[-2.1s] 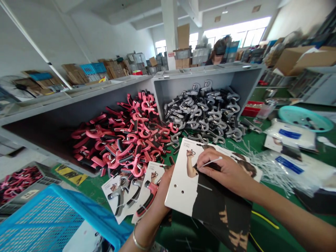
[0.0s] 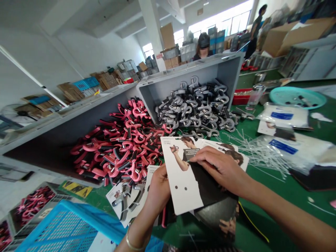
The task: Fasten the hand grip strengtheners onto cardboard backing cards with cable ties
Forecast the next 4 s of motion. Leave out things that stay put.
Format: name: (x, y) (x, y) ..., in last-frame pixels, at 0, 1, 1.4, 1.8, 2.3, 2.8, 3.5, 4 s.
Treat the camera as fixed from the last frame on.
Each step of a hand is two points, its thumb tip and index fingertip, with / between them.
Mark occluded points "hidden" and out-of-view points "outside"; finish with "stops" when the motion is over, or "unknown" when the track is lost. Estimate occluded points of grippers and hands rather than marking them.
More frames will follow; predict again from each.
printed cardboard backing card: (190, 174) (198, 162) (200, 160) (197, 160) (196, 163) (192, 161) (220, 160) (216, 156)
white cable tie: (188, 162) (197, 151) (199, 150) (198, 152) (198, 152) (198, 148) (216, 148) hidden
left hand: (183, 175)/(186, 171) (192, 158)/(197, 155) (193, 161)/(200, 155) (189, 161)/(199, 156) (189, 163)/(195, 159) (177, 150)/(178, 146) (210, 160)/(204, 152) (201, 163)/(198, 151)
right hand: (200, 162)/(191, 163) (209, 152)/(201, 152) (211, 151)/(201, 151) (210, 152)/(201, 153) (209, 153)/(200, 155) (201, 153)/(200, 155) (263, 173)/(264, 175) (269, 152)/(267, 158)

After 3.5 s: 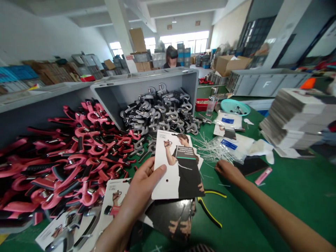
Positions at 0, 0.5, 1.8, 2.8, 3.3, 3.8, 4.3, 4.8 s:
printed cardboard backing card: (177, 165) (175, 160) (166, 176) (166, 173) (161, 164) (162, 177) (160, 174) (159, 174)
white cable tie: hidden (217, 158) (165, 136) (146, 161) (147, 140) (143, 154) (135, 159) (134, 160)
left hand: (167, 166)/(165, 157) (158, 170)/(158, 157) (135, 154)/(139, 150) (133, 179)/(131, 174) (120, 175)/(129, 170) (121, 185)/(129, 179) (132, 168)/(135, 165) (127, 173)/(131, 167)
right hand: (217, 168)/(218, 169) (216, 151)/(216, 156) (144, 148)/(144, 149) (135, 167)/(133, 169) (135, 148)/(135, 149) (131, 157)/(131, 159) (128, 159)/(125, 162) (127, 160)/(125, 163)

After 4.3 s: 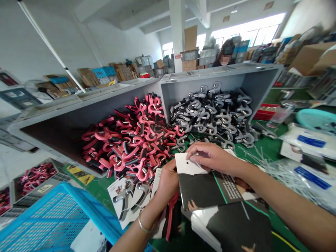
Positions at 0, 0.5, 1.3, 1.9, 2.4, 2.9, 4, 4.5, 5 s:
printed cardboard backing card: (212, 182) (211, 182) (213, 185) (213, 181) (223, 194) (235, 208) stops
grey hand grip strengthener: hidden hidden hidden hidden hidden (244, 138) (239, 207) (236, 208) (239, 207)
white cable tie: (189, 158) (188, 159) (190, 164) (191, 154) (201, 184) (213, 222) stops
left hand: (192, 168)/(194, 166) (189, 171)/(193, 167) (178, 166)/(177, 152) (191, 160)/(188, 151) unknown
right hand: (192, 158)/(188, 160) (192, 159)/(188, 161) (191, 166)/(188, 163) (198, 164)/(196, 164) (243, 149)/(237, 148) (250, 139)/(251, 141) (259, 229)/(247, 189) outside/(243, 225) (246, 222)/(242, 228)

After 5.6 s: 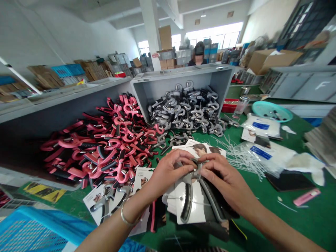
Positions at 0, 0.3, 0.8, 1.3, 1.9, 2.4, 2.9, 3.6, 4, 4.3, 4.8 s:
printed cardboard backing card: (200, 188) (200, 188) (200, 188) (200, 188) (200, 188) (193, 178) (193, 176) (200, 178) stops
grey hand grip strengthener: (196, 181) (197, 180) (197, 180) (196, 177) (195, 180) (191, 177) (190, 176) (198, 176) (200, 177) (200, 178) (200, 175)
white cable tie: (184, 200) (184, 200) (184, 200) (184, 200) hidden hidden hidden (199, 186) (201, 187) stops
left hand: (194, 167)/(196, 160) (197, 167)/(199, 167) (198, 170)/(199, 170) (193, 163)/(195, 168) (205, 213)/(206, 208) (178, 208)/(178, 197) (181, 191)/(186, 184) (196, 191)/(197, 188) (199, 192)/(201, 188) (199, 193)/(199, 194) (202, 197)/(200, 190)
right hand: (203, 170)/(201, 176) (201, 174)/(200, 180) (200, 171)/(200, 179) (200, 174)/(196, 163) (202, 171)/(200, 168) (196, 198)/(197, 203) (195, 205)/(195, 212) (206, 185)/(209, 189) (208, 191)/(212, 193) (206, 192)/(209, 193) (209, 188)/(210, 190)

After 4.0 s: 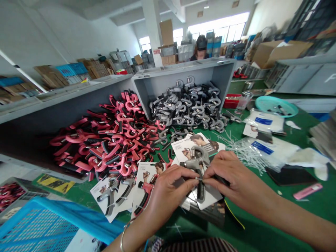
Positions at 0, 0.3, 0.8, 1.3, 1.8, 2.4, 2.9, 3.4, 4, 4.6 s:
printed cardboard backing card: (200, 170) (200, 170) (200, 168) (201, 161) (192, 165) (200, 160) (198, 160) stops
grey hand grip strengthener: (197, 168) (197, 168) (197, 166) (196, 160) (188, 162) (199, 157) (196, 156) (194, 155) stops
yellow and black cutting pliers: (233, 214) (233, 214) (233, 214) (233, 214) (231, 195) (235, 162) (218, 154) (213, 152) (202, 152) (200, 157)
left hand: (196, 181)/(198, 178) (196, 182)/(196, 183) (198, 186)/(197, 179) (178, 184)/(179, 177) (182, 162)/(180, 147) (191, 153)/(188, 137) (190, 153)/(187, 137) (189, 153)/(186, 137) (184, 146)/(187, 137) (183, 145)/(187, 137)
right hand: (205, 180)/(209, 183) (203, 182)/(206, 182) (205, 177)/(206, 179) (236, 173)/(234, 173) (237, 204)/(231, 195) (245, 179)/(237, 160) (238, 156)/(220, 144) (232, 151)/(212, 140) (220, 148)/(198, 138) (215, 154)/(196, 141)

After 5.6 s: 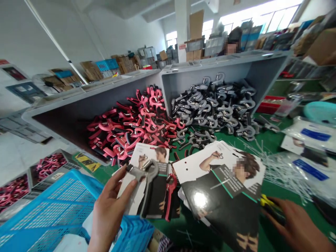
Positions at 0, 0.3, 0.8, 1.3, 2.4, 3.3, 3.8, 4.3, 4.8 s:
printed cardboard backing card: (144, 181) (156, 188) hidden hidden hidden hidden hidden hidden hidden
printed cardboard backing card: (220, 193) (220, 193) (222, 185) (221, 172) (189, 176) (188, 170) (188, 169) (191, 166) (193, 164)
grey hand grip strengthener: (143, 180) (155, 187) hidden hidden hidden hidden hidden hidden hidden
yellow and black cutting pliers: (257, 203) (261, 210) (262, 211) (262, 211) (262, 211) hidden hidden hidden hidden
white cable tie: hidden hidden hidden (278, 157) (224, 141) (205, 150) (210, 154) (211, 168) (203, 148)
left hand: (134, 177)/(126, 165) (149, 187)/(142, 173) (198, 160)/(194, 159) (205, 167)/(195, 157) (175, 171)/(175, 162) (175, 166)/(176, 159) (175, 164)/(175, 157) (179, 161)/(179, 156) (179, 157)/(182, 153)

